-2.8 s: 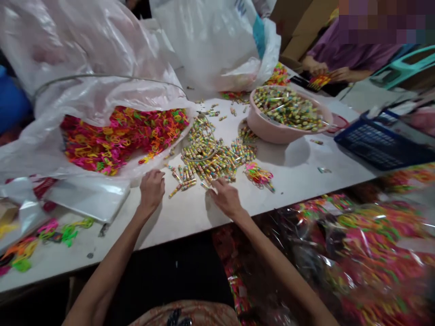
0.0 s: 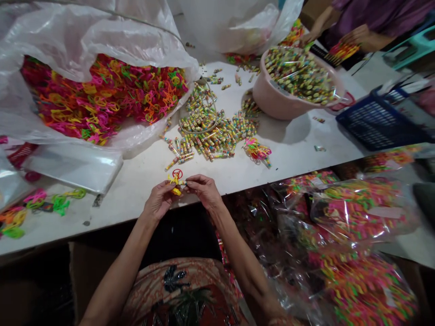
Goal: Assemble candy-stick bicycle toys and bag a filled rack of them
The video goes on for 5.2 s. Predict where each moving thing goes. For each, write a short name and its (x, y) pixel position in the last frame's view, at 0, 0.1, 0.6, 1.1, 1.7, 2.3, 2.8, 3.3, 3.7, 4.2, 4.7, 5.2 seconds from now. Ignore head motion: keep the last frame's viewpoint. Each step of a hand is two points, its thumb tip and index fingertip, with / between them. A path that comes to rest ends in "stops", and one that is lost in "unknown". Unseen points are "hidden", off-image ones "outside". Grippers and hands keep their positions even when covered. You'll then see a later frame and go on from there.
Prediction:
yellow plastic bicycle with red wheel: (177, 182) (176, 181) (182, 182) (188, 184) (249, 151) stops
striped candy stick: (182, 182) (182, 182) (190, 184) (197, 186) hidden hidden hidden hidden hidden hidden hidden hidden
pink plastic bicycle: hidden hidden hidden hidden hidden hidden (122, 132) (125, 137) (167, 175) (165, 172) (178, 178) (181, 178)
striped candy stick: hidden hidden hidden hidden hidden (225, 155) (219, 158) (199, 163) (179, 170) (183, 173) (185, 180) (185, 182)
orange plastic bicycle with green wheels: hidden hidden hidden hidden hidden hidden hidden (125, 149) (159, 184) (160, 191) (168, 192) (172, 190)
left hand: (178, 183)/(175, 182) (179, 184)/(176, 182) (184, 186)/(181, 183) (195, 187)/(188, 188) (178, 161)/(178, 157) (158, 108)/(162, 89) (129, 145)/(134, 135) (132, 142)/(126, 137) (161, 172)/(160, 172) (171, 179)/(165, 177) (172, 179)/(172, 175) (176, 179)/(169, 178)
right hand: (186, 183)/(187, 180) (186, 183)/(188, 180) (194, 184)/(195, 182) (198, 186)/(199, 185) (236, 152)/(233, 152) (222, 156)/(219, 154) (215, 159)/(214, 152) (193, 165)/(194, 161) (177, 170)/(176, 167) (182, 174)/(182, 171) (182, 178)/(183, 177) (186, 181)/(187, 179)

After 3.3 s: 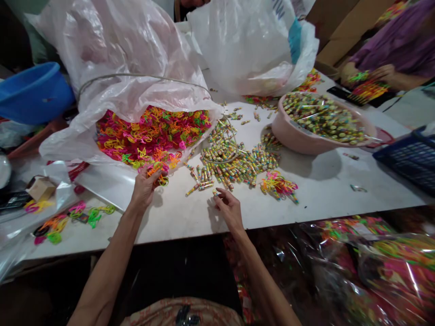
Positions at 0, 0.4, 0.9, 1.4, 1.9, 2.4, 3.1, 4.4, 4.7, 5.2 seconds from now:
pink plastic bicycle: (161, 168) (192, 205) (191, 202) (202, 209) (205, 210) (206, 211) (277, 182) (282, 185) (282, 185) hidden
striped candy stick: (218, 193) (200, 199) (204, 203) (204, 210) (205, 212) (205, 214) hidden hidden hidden hidden
orange plastic bicycle with green wheels: (154, 174) (180, 210) (181, 218) (189, 220) (193, 220) (195, 224) (191, 205) (206, 223) (220, 219) (253, 196)
striped candy stick: hidden hidden hidden hidden hidden hidden hidden (215, 220) (227, 219) hidden
left hand: (162, 170)/(157, 165) (183, 199)/(181, 198) (192, 207)/(186, 204) (193, 207)/(192, 202) (197, 207)/(189, 205) (201, 211)/(194, 207) (194, 195)/(189, 198) (211, 223)/(206, 214) (227, 220)/(220, 211) (175, 169)/(175, 163)
right hand: (213, 195)/(213, 190) (199, 199)/(197, 195) (202, 203)/(202, 200) (202, 207)/(203, 206) (206, 212)/(206, 209) (208, 214)/(208, 212) (257, 184)/(253, 181) (219, 219)/(220, 214) (231, 217)/(233, 216) (228, 182)/(226, 179)

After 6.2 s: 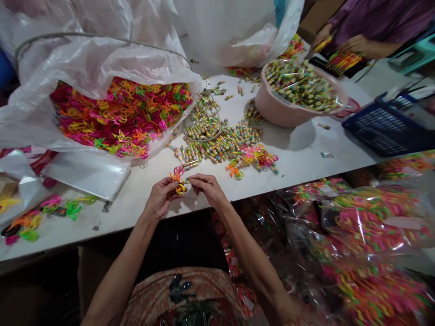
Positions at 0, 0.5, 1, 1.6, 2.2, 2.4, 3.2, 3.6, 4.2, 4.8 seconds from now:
orange plastic bicycle with pink and yellow wheels: (179, 180) (189, 188) (248, 154) (246, 158) hidden hidden hidden hidden hidden hidden
striped candy stick: (188, 182) (194, 189) hidden hidden hidden hidden hidden hidden hidden hidden
yellow-green plastic bicycle with pink wheel: hidden hidden hidden hidden hidden (147, 143) (182, 187) (185, 187) (222, 173) (228, 168)
striped candy stick: hidden hidden hidden (190, 168) (193, 172) (196, 169) (190, 185) (192, 187) (233, 173) hidden
left hand: (181, 182)/(176, 181) (190, 190)/(187, 186) (139, 154)/(141, 149) (136, 153)/(136, 156) (149, 142)/(154, 143) (153, 143)/(154, 149) (184, 186)/(181, 182) (186, 185)/(182, 183) (175, 160)/(176, 155) (155, 167)/(161, 164)
right hand: (189, 180)/(186, 180) (195, 189)/(194, 185) (232, 162)/(231, 157) (193, 170)/(190, 169) (195, 173)/(194, 174) (192, 172)/(191, 172) (190, 183)/(188, 182) (193, 187)/(192, 183) (225, 171)/(223, 168) (191, 167)/(192, 169)

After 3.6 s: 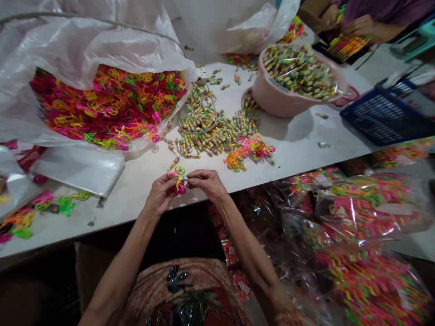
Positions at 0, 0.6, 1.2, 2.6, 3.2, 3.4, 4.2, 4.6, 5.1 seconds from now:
yellow-green plastic bicycle with pink wheel: (180, 180) (217, 165) (224, 159) hidden hidden hidden hidden hidden hidden
striped candy stick: (187, 179) (229, 164) hidden hidden hidden hidden hidden hidden hidden
yellow plastic bicycle with pink wheels: hidden hidden (152, 170) (174, 193) (181, 198) (182, 196) (189, 181) (217, 162) (217, 162)
striped candy stick: hidden hidden (189, 156) (181, 192) (185, 196) (187, 195) (195, 184) hidden hidden
left hand: (181, 178)/(177, 176) (170, 153)/(170, 147) (149, 160)/(155, 158) (177, 175)/(180, 181) (184, 178)/(183, 179) (185, 178)/(184, 178) (189, 174)/(188, 170) (177, 161)/(177, 150) (128, 142)/(129, 142)
right hand: (188, 180)/(187, 176) (221, 163)/(219, 159) (186, 160)/(187, 162) (181, 189)/(181, 193) (183, 192)/(184, 197) (184, 189)/(183, 194) (195, 178)/(195, 182) (224, 162)/(224, 158) (177, 164)/(172, 166)

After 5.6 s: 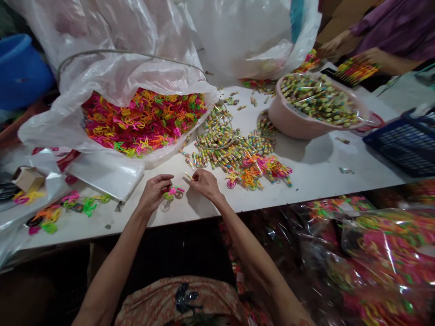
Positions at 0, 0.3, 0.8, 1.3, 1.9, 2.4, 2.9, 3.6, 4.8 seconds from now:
plastic bicycle with pink and green wheels: (173, 194) (177, 195) (184, 195) (194, 201) (197, 199) (235, 180) hidden hidden hidden
striped candy stick: (189, 177) (205, 186) (192, 198) (200, 200) (203, 200) hidden hidden hidden hidden
handful of striped candy sticks: hidden hidden hidden hidden hidden hidden hidden (188, 156) (193, 219)
left hand: (173, 180)/(173, 175) (173, 186)/(173, 182) (183, 195)/(178, 194) (195, 202)/(189, 199) (198, 198)/(194, 197) (207, 189)/(202, 185) (165, 156)/(167, 154) (165, 153)/(169, 152) (171, 172)/(165, 176)
right hand: (192, 180)/(191, 180) (197, 185)/(201, 187) (194, 197)/(194, 196) (200, 197)/(199, 198) (204, 195)/(203, 198) (241, 177)/(237, 178) (204, 154)/(200, 154) (189, 159)/(189, 156) (194, 220)/(195, 221)

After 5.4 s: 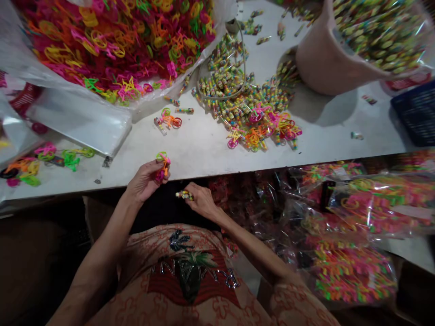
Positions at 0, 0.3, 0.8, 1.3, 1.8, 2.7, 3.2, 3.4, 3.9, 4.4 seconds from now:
pink-orange plastic bicycle with green wheel: (162, 168) (156, 175) (155, 179) (162, 175) (170, 155) (189, 161) (198, 164) (214, 156) hidden hidden
orange plastic bicycle with red wheel: (171, 120) (171, 120) (171, 120) (171, 120) (171, 120) (171, 120) (171, 120) (171, 120) (176, 122) (180, 140)
handful of striped candy sticks: (184, 195) (181, 188) (189, 186) (198, 184) (209, 156) (216, 158) (220, 163) (241, 157) (227, 146) (210, 143)
left hand: (166, 164)/(165, 163) (162, 174)/(160, 172) (161, 176)/(159, 175) (169, 173)/(165, 171) (183, 156)/(174, 143) (192, 159)/(187, 156) (205, 163)/(197, 161) (216, 155)/(211, 152) (173, 124)/(176, 125) (185, 140)/(182, 136)
right hand: (189, 197)/(185, 195) (186, 189)/(182, 189) (185, 188)/(183, 188) (189, 189)/(189, 187) (199, 155)/(200, 156) (203, 163)/(204, 158) (208, 167)/(211, 164) (229, 155)/(230, 155) (218, 144)/(222, 145) (199, 140)/(200, 141)

